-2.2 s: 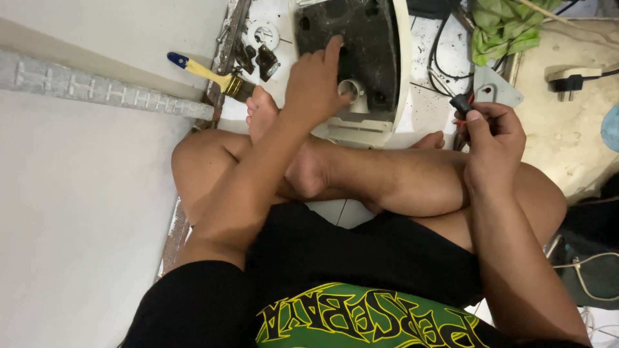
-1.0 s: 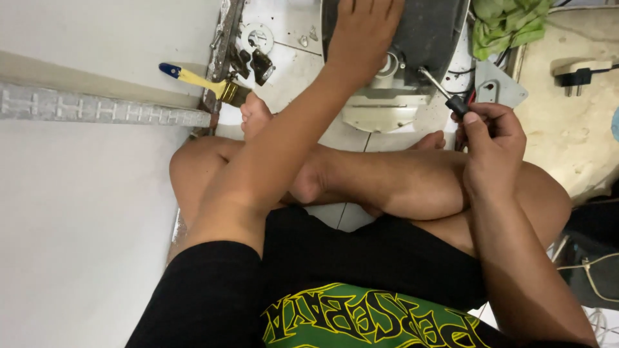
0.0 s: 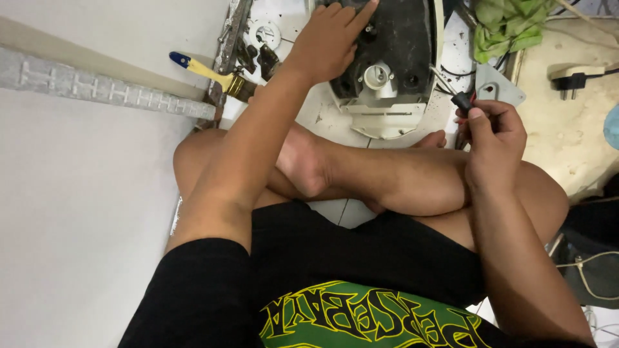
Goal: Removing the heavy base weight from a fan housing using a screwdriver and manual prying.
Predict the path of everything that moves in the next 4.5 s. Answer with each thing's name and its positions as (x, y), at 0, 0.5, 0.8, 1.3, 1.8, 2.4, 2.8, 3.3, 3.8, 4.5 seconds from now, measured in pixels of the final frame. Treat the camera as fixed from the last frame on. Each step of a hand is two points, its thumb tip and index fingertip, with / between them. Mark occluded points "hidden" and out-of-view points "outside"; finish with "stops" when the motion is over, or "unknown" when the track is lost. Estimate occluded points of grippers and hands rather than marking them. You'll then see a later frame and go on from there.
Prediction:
black-handled screwdriver: (458, 98) (463, 91) (486, 53) (454, 19) hidden hidden hidden hidden hidden hidden
dark gray base weight: (379, 37) (375, 36) (374, 31) (368, 37) (389, 18) stops
cream plastic fan housing: (379, 58) (376, 57) (376, 53) (374, 55) (384, 43) stops
left hand: (352, 46)/outside (352, 48)/(366, 2) (352, 44)/outside (336, 25)/(299, 32) (338, 28)/(326, 6) (396, 132)/(393, 133) (397, 128)/(394, 127) (399, 123)/(393, 123) (403, 125)/(396, 124) (393, 126)/(385, 129)
right hand: (477, 114)/(476, 106) (485, 114)/(486, 108) (479, 90)/(461, 80) (415, 42)/(436, 34) (441, 32)/(443, 27) stops

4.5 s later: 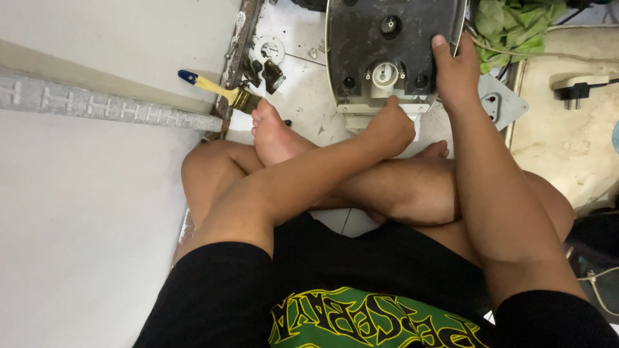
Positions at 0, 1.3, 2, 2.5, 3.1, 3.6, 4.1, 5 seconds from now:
dark gray base weight: (391, 30) (393, 32) (403, 33) (397, 33) (398, 32) (397, 32) (405, 28) (408, 37)
left hand: (398, 131)/(390, 134) (258, 52)/(267, 43) (268, 107)/(275, 116) (284, 109)/(279, 119) (282, 109)/(284, 117) (267, 94)/(276, 95) (388, 22)/(384, 5) (395, 26)/(391, 8)
right hand: (440, 42)/(441, 37) (442, 43)/(446, 33) (451, 44)/(453, 32) (445, 43)/(451, 31) (447, 44)/(450, 33) (447, 44)/(447, 35) (459, 38)/(448, 40) (479, 34)/(447, 33)

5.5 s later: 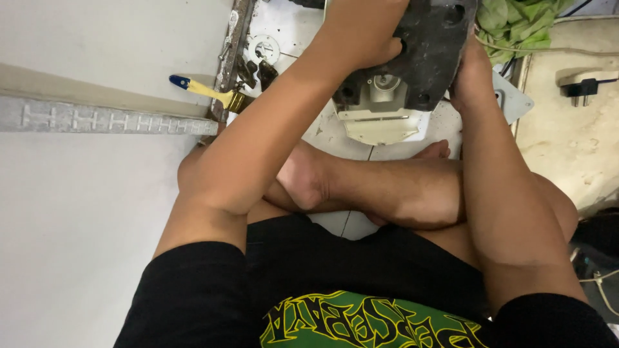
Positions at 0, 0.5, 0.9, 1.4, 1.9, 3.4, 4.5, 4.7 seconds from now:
black-handled screwdriver: hidden hidden (527, 11) hidden hidden hidden (466, 45) (466, 44)
dark gray base weight: (408, 46) (437, 19) (422, 13) (423, 34) (426, 25) (388, 74) stops
cream plastic fan housing: (385, 79) (388, 74) (342, 137) stops
left hand: (392, 36)/(396, 9) (407, 3)/outside outside (402, 26)/(391, 15) (333, 55)/(317, 19) (311, 69)/(314, 26) (303, 44)/(319, 21) (307, 42)/(324, 23)
right hand: (474, 34)/(448, 35) (466, 31)/(459, 32) (511, 30)/(496, 34) (479, 55)/(483, 23) (496, 57)/(497, 45) (461, 88)/(454, 53) (446, 89)/(452, 68) (442, 89)/(454, 65)

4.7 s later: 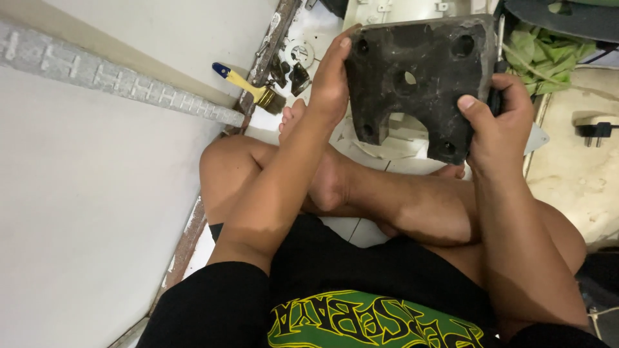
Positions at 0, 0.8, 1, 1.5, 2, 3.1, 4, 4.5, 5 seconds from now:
black-handled screwdriver: (499, 64) (513, 67) (518, 74) (493, 91) (465, 48) (480, 28) hidden hidden hidden
dark gray base weight: (416, 81) (424, 82) (426, 89) (422, 107) (407, 81) (438, 37) (469, 41) (527, 52) (522, 61)
cream plastic fan housing: (399, 133) (399, 133) (399, 133) (399, 133) (399, 133) (400, 72) (387, 73) (403, 68) (416, 63)
left hand: (344, 44)/(362, 28) (350, 54)/(375, 38) (344, 61)/(368, 47) (358, 74)/(386, 68) (349, 64)/(370, 67) (377, 67)/(374, 64) (373, 65)/(365, 63) (371, 64)/(363, 60) (372, 66)/(361, 46)
right hand: (470, 104)/(484, 83) (481, 105)/(498, 84) (486, 115)/(500, 94) (430, 144)/(464, 113) (412, 112)/(442, 72) (425, 69)/(458, 45) (471, 55)/(509, 30) (597, 97)/(606, 73) (591, 104)/(595, 79)

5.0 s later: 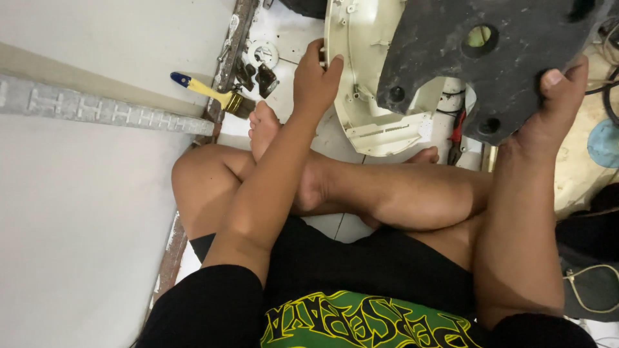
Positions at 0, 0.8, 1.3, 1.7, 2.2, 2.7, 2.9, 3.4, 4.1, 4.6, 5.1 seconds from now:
black-handled screwdriver: hidden hidden hidden (605, 30) (422, 98) (592, 39) hidden hidden hidden hidden hidden
dark gray base weight: (482, 43) (480, 43) (471, 44) (495, 32) (380, 45) (472, 40) (516, 38) (537, 47) (610, 43) (600, 47) (589, 53)
cream plastic fan housing: (372, 58) (400, 55) stops
left hand: (338, 60)/(325, 41) (372, 90)/(387, 81) (379, 97)/(390, 75) (372, 11)/(402, 7) outside outside (356, 15)/(365, 3) (361, 49)/(356, 19) (321, 58)/(316, 44) (326, 58)/(322, 45) (328, 58)/(323, 46)
right hand: (551, 81)/(552, 56) (557, 79)/(556, 50) (549, 79)/(548, 57) (501, 79)/(568, 45) (397, 103)/(411, 102) (476, 89)/(538, 60) (565, 86)/(613, 46) outside/(609, 55) (279, 142)/(256, 162) (276, 137)/(255, 172) (281, 158)/(261, 170)

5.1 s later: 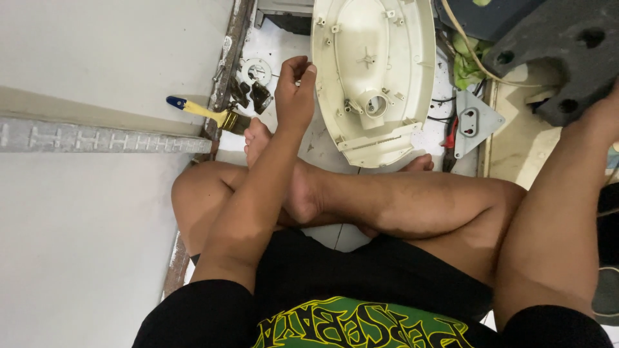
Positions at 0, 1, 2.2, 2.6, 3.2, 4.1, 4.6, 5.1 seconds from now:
black-handled screwdriver: hidden hidden hidden hidden (602, 41) (470, 43) (465, 31) (441, 45)
dark gray base weight: (571, 48) (555, 46) (553, 28) (502, 48) stops
cream plastic fan housing: (370, 68) (367, 68) (377, 70) (373, 67) (368, 67) (379, 61) (383, 67) (373, 62)
left hand: (312, 70)/(307, 59) (312, 77)/(312, 62) (310, 76)/(314, 62) (307, 72)/(311, 59) (316, 66)/(315, 59) (318, 56)/(325, 58) (333, 68)/(350, 78) (339, 71)/(351, 78)
right hand: (272, 171)/(254, 184) (283, 172)/(265, 175) (288, 161)/(272, 177) (297, 159)/(265, 182) (277, 212)/(259, 197) (456, 83)/(456, 53) (436, 84)/(443, 48) (416, 99)/(427, 60)

